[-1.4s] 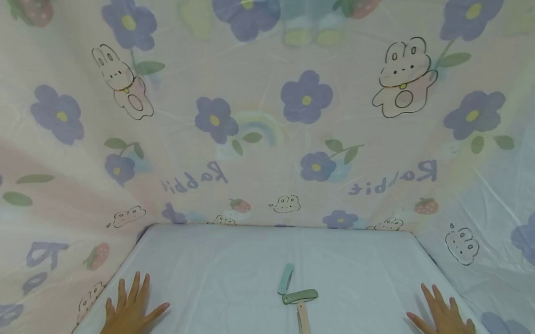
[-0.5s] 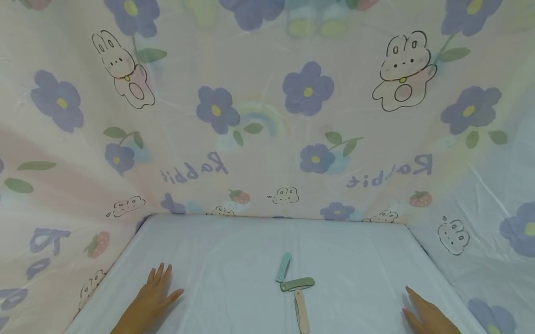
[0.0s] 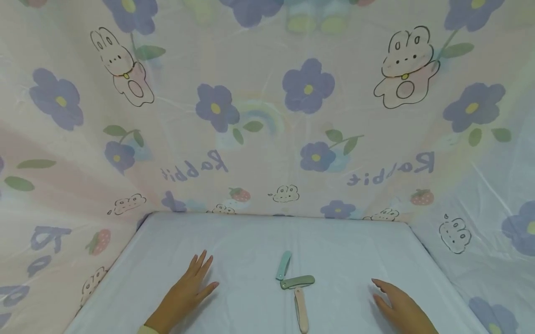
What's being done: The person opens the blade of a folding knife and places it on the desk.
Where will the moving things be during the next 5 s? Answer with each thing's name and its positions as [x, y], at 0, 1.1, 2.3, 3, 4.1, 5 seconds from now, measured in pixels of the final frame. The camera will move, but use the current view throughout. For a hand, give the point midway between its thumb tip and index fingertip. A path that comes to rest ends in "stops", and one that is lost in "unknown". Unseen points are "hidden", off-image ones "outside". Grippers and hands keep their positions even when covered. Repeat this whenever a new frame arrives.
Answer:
light blue folding knife: [283, 265] [283, 265] [283, 265] [285, 264] [287, 259] [285, 252]
left hand: [215, 273] [253, 272] [283, 261] [288, 261] [288, 249] [285, 240]
right hand: [376, 294] [333, 274] [301, 261] [295, 260] [291, 252] [289, 246]

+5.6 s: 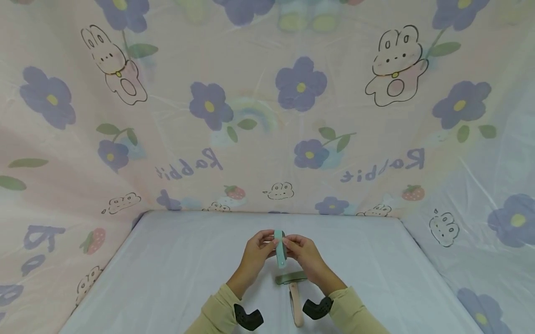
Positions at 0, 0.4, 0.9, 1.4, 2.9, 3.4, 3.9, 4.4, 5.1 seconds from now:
left hand: [280, 237] [280, 238] [278, 241] [279, 244] [269, 240] [266, 239] [264, 240] [261, 241] [261, 245]
right hand: [286, 242] [287, 243] [289, 245] [290, 249] [299, 248] [301, 247] [303, 248] stops

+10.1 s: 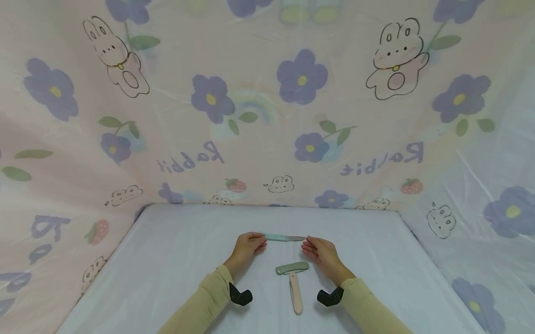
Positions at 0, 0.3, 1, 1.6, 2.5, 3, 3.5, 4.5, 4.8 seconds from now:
left hand: [267, 239] [280, 246] [296, 261] [298, 265] [295, 255] [294, 251] [289, 260] stops
right hand: [310, 240] [314, 247] [316, 271] [312, 270] [302, 258] [298, 255] [293, 262] stops

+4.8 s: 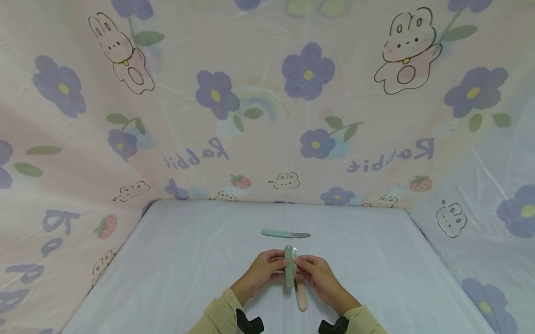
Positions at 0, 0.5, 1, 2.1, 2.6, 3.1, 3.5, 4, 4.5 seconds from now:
olive green folding knife: [289, 266] [287, 267] [284, 266] [280, 258] [280, 253] [280, 250] [280, 249] stops
left hand: [291, 260] [288, 259] [284, 256] [274, 250] [272, 249] stops
right hand: [297, 262] [298, 262] [301, 261] [307, 259] [310, 256] [310, 256] [309, 255] stops

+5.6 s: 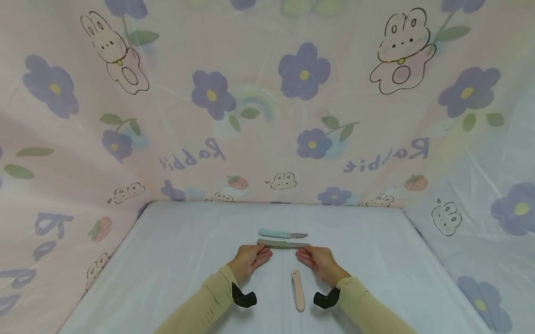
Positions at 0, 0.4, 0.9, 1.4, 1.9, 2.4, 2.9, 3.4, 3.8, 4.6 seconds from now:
left hand: [267, 248] [267, 248] [267, 248] [267, 248] [269, 251] [276, 260] [290, 281] [293, 284] [295, 286] [298, 279]
right hand: [306, 249] [307, 249] [307, 250] [306, 250] [306, 250] [312, 260] [315, 278] [310, 282] [303, 285] [299, 279]

